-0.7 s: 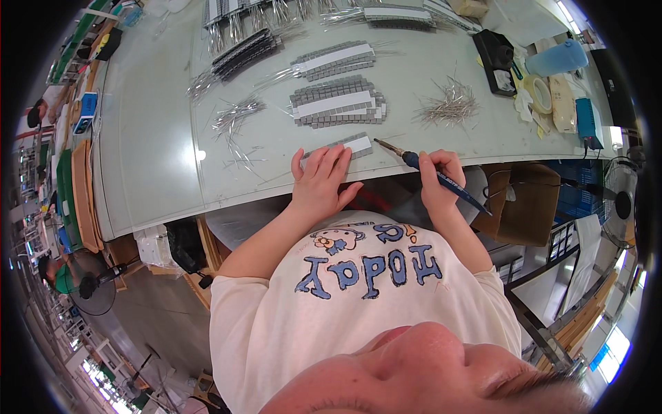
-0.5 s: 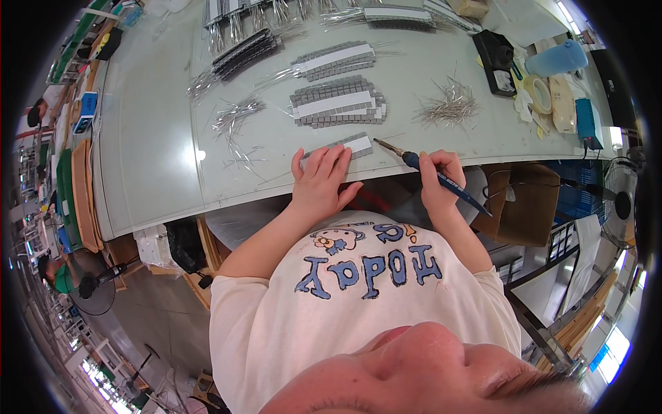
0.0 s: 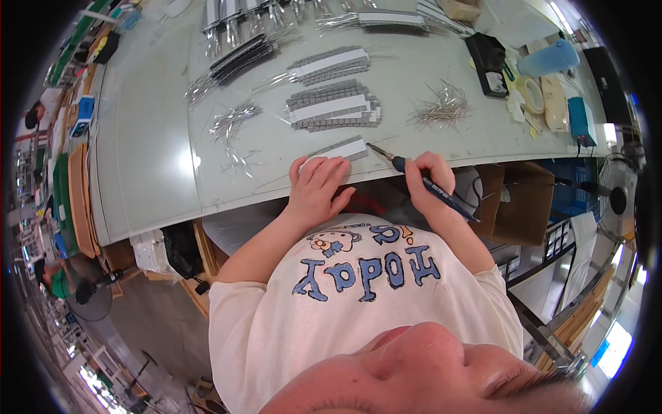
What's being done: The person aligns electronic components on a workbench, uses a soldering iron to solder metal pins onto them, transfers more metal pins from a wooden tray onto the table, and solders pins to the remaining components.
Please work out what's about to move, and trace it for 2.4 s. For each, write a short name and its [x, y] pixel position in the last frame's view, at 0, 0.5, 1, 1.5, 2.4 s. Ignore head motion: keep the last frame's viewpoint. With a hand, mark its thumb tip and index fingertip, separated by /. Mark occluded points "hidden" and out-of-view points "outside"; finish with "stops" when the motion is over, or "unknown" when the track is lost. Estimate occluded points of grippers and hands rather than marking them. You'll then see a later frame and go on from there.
blue soldering iron: [416, 174] [443, 157] [471, 153] [465, 154] [458, 153]
gray and white component strip: [334, 154] [341, 160] [342, 77] [335, 61] [335, 61]
gray and white component strip: [328, 108] [328, 108] [328, 108] [331, 105] [349, 155]
left hand: [349, 190]/[344, 161] [342, 186]/[343, 160] [334, 89]/[340, 76] [339, 124]/[338, 93] [347, 172]/[343, 151]
right hand: [408, 159]/[419, 164] [454, 146]/[455, 153] [485, 148]/[485, 153] [477, 147]/[478, 153] [474, 146]/[474, 152]

